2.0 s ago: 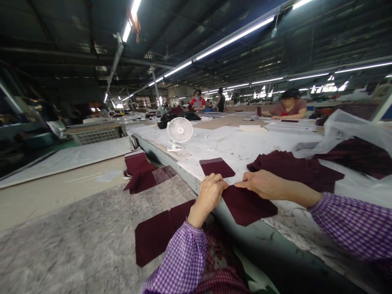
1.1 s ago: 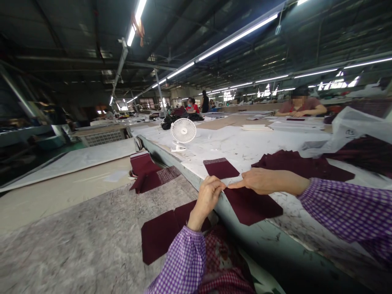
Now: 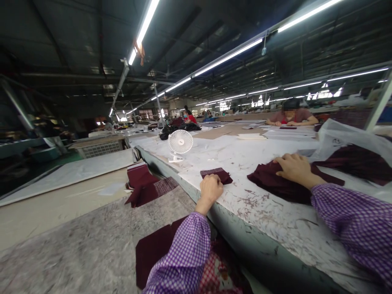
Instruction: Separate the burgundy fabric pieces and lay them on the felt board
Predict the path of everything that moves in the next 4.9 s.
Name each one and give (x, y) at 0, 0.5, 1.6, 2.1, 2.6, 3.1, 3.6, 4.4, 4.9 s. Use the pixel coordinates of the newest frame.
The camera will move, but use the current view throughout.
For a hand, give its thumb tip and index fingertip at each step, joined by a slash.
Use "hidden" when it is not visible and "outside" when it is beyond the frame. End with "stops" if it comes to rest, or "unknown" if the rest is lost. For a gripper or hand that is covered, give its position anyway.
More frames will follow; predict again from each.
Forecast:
burgundy fabric piece: (219, 176) (219, 177) (216, 175) (151, 191) (231, 198) (244, 213) (249, 216) stops
left hand: (218, 183)/(221, 183) (211, 181)/(214, 180) (208, 177)/(208, 177) (155, 184)/(153, 187) (246, 214)/(249, 213) (236, 183)/(237, 185) (240, 192)/(242, 195) (241, 193)/(244, 197) (237, 194)/(241, 196)
right hand: (277, 171)/(274, 165) (247, 166)/(240, 165) (220, 177)/(220, 179) (220, 180)/(218, 177) (233, 183)/(231, 181) (245, 195)/(235, 184) (252, 189)/(248, 192) (253, 192)/(251, 197) (248, 192)/(244, 197)

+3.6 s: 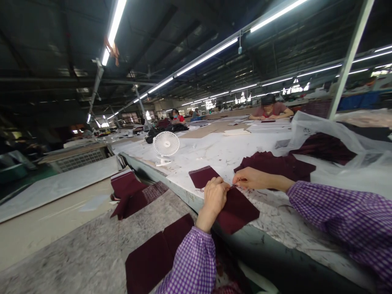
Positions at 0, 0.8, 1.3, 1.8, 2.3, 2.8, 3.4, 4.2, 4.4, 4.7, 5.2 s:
burgundy fabric piece: (236, 210) (235, 212) (234, 211) (230, 211) (228, 213) (228, 213) (227, 209) (258, 170) (258, 166) stops
burgundy fabric piece: (203, 176) (203, 176) (203, 176) (203, 176) (203, 176) (203, 176) (203, 176) (206, 174) (205, 174) (204, 173) (152, 203)
left hand: (227, 187)/(230, 190) (228, 189)/(232, 192) (225, 190)/(229, 192) (213, 194)/(216, 195) (206, 191)/(209, 191) (206, 195)/(209, 197) (203, 186)/(206, 182) (200, 179)/(202, 178) (201, 178)/(202, 178) (204, 176)/(201, 178) (147, 200)/(144, 203)

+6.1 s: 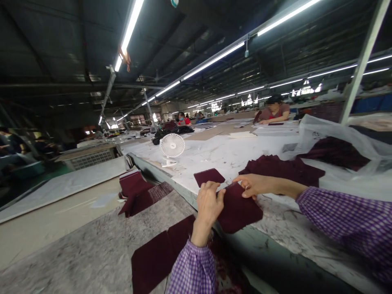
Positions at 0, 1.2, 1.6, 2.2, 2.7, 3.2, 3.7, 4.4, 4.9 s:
burgundy fabric piece: (238, 208) (242, 213) (242, 212) (238, 212) (237, 212) (237, 213) (236, 212) (266, 170) (265, 174)
burgundy fabric piece: (209, 176) (209, 176) (209, 176) (209, 176) (209, 176) (209, 176) (209, 176) (222, 199) (229, 212)
left hand: (225, 190)/(224, 188) (234, 191)/(238, 192) (233, 191)/(238, 193) (219, 194)/(222, 197) (211, 193)/(213, 193) (212, 197)/(215, 199) (209, 188)/(211, 183) (222, 212)/(229, 215) (224, 196)/(223, 192)
right hand: (243, 198)/(231, 186) (245, 188)/(243, 192) (242, 185)/(238, 190) (242, 192)/(236, 197) (235, 191)/(222, 198) unknown

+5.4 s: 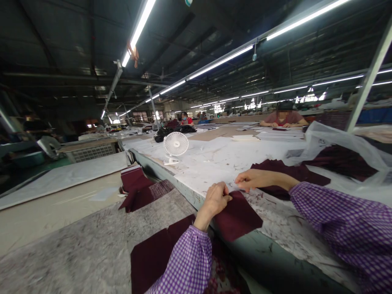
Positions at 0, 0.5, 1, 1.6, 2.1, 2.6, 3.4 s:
left hand: (230, 198)/(228, 195) (230, 190)/(232, 187) (228, 190)/(234, 189) (228, 190)/(237, 192) (222, 191)/(229, 192) (217, 191)/(221, 194) (208, 193)/(211, 195)
right hand: (240, 186)/(237, 187) (242, 192)/(233, 188) (245, 187)/(240, 189) (244, 189)/(240, 192) (241, 191)/(235, 195) unknown

